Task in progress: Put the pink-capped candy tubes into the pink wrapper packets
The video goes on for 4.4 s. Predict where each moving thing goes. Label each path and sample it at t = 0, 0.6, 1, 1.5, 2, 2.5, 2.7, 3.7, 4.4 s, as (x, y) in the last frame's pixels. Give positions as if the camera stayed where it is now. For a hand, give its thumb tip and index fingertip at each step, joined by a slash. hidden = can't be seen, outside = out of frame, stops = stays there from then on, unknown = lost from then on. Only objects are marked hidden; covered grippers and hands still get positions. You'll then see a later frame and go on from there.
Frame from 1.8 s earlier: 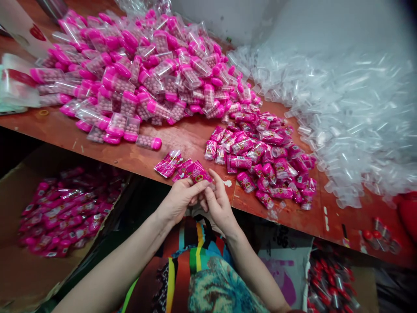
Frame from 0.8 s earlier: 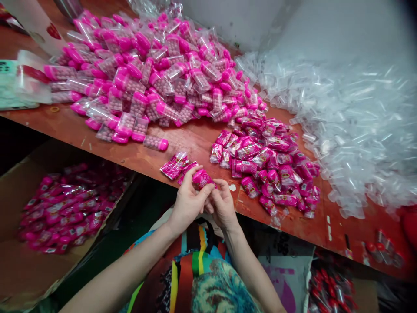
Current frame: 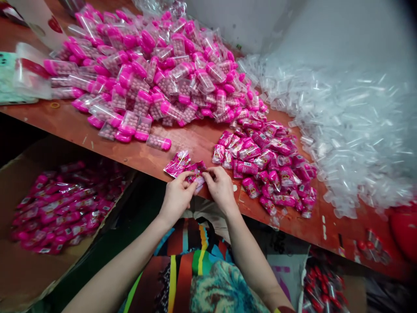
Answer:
pink-capped candy tube: (159, 143) (159, 143) (159, 143) (159, 143) (159, 143) (159, 140) (175, 145) (205, 178) (209, 182)
pink printed wrapper sleeve: (197, 171) (197, 168) (189, 170) (151, 157) (126, 153) (135, 153) (141, 150) (202, 159) (209, 173)
left hand: (201, 183)/(198, 176) (198, 174)/(189, 188) (196, 173)/(190, 185) (157, 159)/(158, 173) (131, 157)/(129, 162) (140, 157)/(134, 162) (145, 153)/(142, 160) (206, 168)/(203, 186) (215, 175)/(214, 175)
right hand: (208, 172)/(207, 173) (205, 171)/(204, 172) (202, 175)/(200, 170) (163, 156)/(167, 169) (162, 156)/(143, 148) (163, 141)/(164, 139) (175, 142)/(169, 145) (213, 169)/(206, 161) (218, 184)/(215, 172)

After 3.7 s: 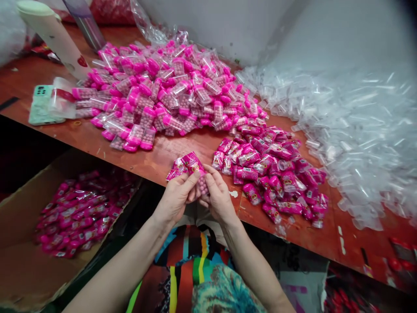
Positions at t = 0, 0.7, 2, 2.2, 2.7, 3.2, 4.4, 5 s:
pink printed wrapper sleeve: (194, 164) (202, 178) hidden hidden hidden hidden hidden hidden
pink-capped candy tube: hidden hidden hidden hidden hidden hidden (193, 178) (202, 188)
pink printed wrapper sleeve: hidden hidden (198, 176) (198, 175) (195, 175) (173, 161) (178, 159) (190, 168)
left hand: (200, 173)/(198, 191) (209, 180)/(209, 180) (200, 188)/(199, 183) (203, 184)/(200, 181) (201, 180)/(196, 191) (170, 165)/(168, 177) (179, 164)/(177, 173) (198, 173)/(191, 187)
right hand: (208, 174)/(202, 166) (213, 188)/(211, 177) (206, 178)/(207, 183) (208, 180)/(209, 184) (206, 177)/(206, 171) (184, 157)/(178, 157) (195, 178)/(191, 181) (198, 191)/(204, 174)

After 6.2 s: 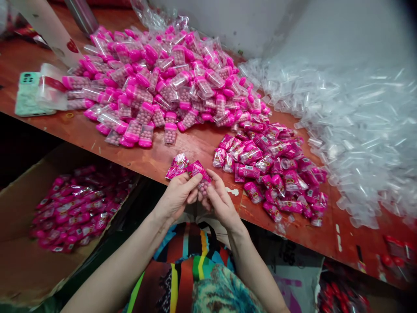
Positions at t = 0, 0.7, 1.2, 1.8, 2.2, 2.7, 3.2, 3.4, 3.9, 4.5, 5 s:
pink-capped candy tube: (170, 133) (170, 133) (170, 133) (170, 133) (170, 133) (168, 134) (179, 158) (183, 167) (197, 176) (204, 183) (202, 178)
pink printed wrapper sleeve: hidden (196, 175) (195, 173) (196, 169) (179, 160) (145, 152) (152, 153) (162, 155) (184, 160) (199, 169) (200, 173)
left hand: (203, 175)/(201, 188) (210, 192)/(212, 194) (198, 184)/(200, 183) (201, 175)/(197, 183) (186, 164)/(181, 176) (148, 153)/(139, 165) (155, 151)/(149, 163) (166, 153)/(162, 167) (196, 167)/(194, 175) (208, 179)/(207, 191) (209, 175)/(200, 161)
right hand: (208, 188)/(206, 172) (269, 167)/(261, 160) (206, 174)/(205, 178) (208, 173)/(212, 164) (193, 166)/(188, 162) (157, 134)/(176, 128) (184, 154)/(176, 153) (186, 165)/(182, 160) (197, 179)/(202, 165) (210, 180)/(210, 168) (210, 185)/(209, 178)

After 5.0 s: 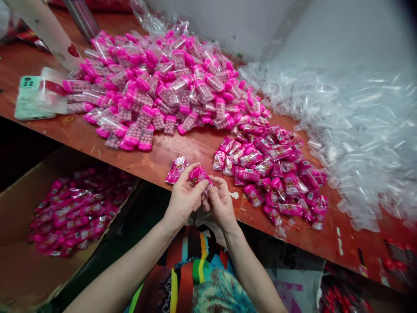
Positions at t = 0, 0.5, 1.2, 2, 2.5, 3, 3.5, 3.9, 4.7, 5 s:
pink-capped candy tube: (146, 138) (146, 138) (146, 138) (146, 138) (146, 138) (146, 138) (146, 138) (146, 138) (183, 145) (212, 156)
pink printed wrapper sleeve: hidden (198, 179) (195, 177) (200, 171) (196, 170) (207, 158) (181, 155) (132, 162) (166, 148) (182, 149)
left hand: (210, 179)/(201, 165) (190, 180)/(192, 179) (201, 187)/(201, 185) (208, 176)/(203, 182) (203, 177)/(194, 164) (207, 166)/(207, 167) (186, 162)/(182, 172) (137, 158)/(134, 169) (173, 152)/(166, 155) (186, 149)/(178, 155)
right hand: (211, 189)/(209, 181) (241, 169)/(238, 160) (205, 178)/(205, 182) (209, 174)/(207, 177) (213, 169)/(216, 168) (208, 164)/(213, 158) (190, 163)/(189, 159) (148, 146)/(139, 140) (178, 152)/(180, 146) (204, 157)/(212, 151)

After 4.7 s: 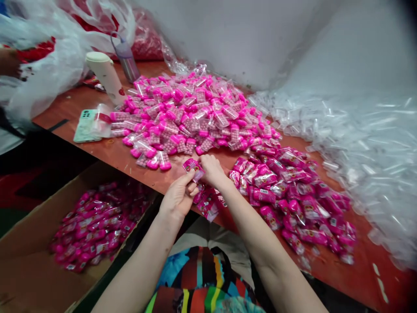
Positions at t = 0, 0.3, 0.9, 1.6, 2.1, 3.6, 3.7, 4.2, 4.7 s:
pink-capped candy tube: (203, 163) (231, 175) (237, 187) (236, 191) (233, 192) hidden hidden hidden hidden
pink printed wrapper sleeve: (193, 168) (205, 169) (227, 172) (230, 176) (231, 187) hidden hidden hidden hidden
pink-capped candy tube: hidden hidden hidden hidden hidden hidden hidden (235, 131) (232, 174)
pink printed wrapper sleeve: hidden hidden hidden hidden (216, 189) (219, 174) (217, 168) (213, 163) (214, 162)
left hand: (198, 171)/(192, 174) (209, 169)/(202, 174) (232, 175)/(225, 184) (238, 183)/(232, 192) (244, 199)/(240, 204) (227, 176)/(216, 185) (223, 171)/(216, 181) (216, 163)/(208, 173) (219, 163)/(213, 172)
right hand: (198, 170)/(200, 164) (224, 177)/(231, 171) (236, 189)/(241, 183) (239, 190)/(239, 185) (240, 194)/(236, 188) (227, 177)/(222, 173) (223, 172)/(218, 169) (233, 134)/(237, 126) (234, 174)/(229, 174)

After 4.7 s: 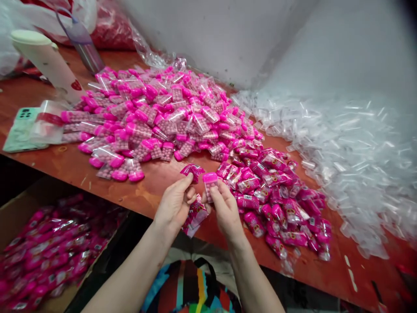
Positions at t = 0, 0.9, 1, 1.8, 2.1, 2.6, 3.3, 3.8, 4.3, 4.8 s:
pink-capped candy tube: (211, 186) (214, 206) (216, 204) (216, 204) (214, 205) (211, 210) (212, 209) (213, 208) (216, 209) (218, 195)
pink printed wrapper sleeve: (192, 172) (203, 182) (205, 183) (206, 187) (204, 187) (203, 189) (204, 192) (208, 197) (213, 204) (217, 194)
left hand: (196, 175)/(189, 185) (214, 193)/(209, 206) (213, 194)/(212, 207) (219, 199)/(215, 205) (215, 195)/(212, 204) (219, 198)/(211, 205) (215, 199)/(212, 208) (218, 205)/(216, 215) (222, 205)/(215, 190) (226, 198)/(218, 182)
right hand: (213, 187)/(208, 186) (216, 202)/(215, 184) (220, 201)/(213, 185) (217, 208)/(218, 192) (219, 204)/(214, 191) (214, 206)/(212, 190) (212, 210)/(214, 191) (216, 213)/(215, 195) (221, 217)/(218, 201) (225, 209)/(222, 196)

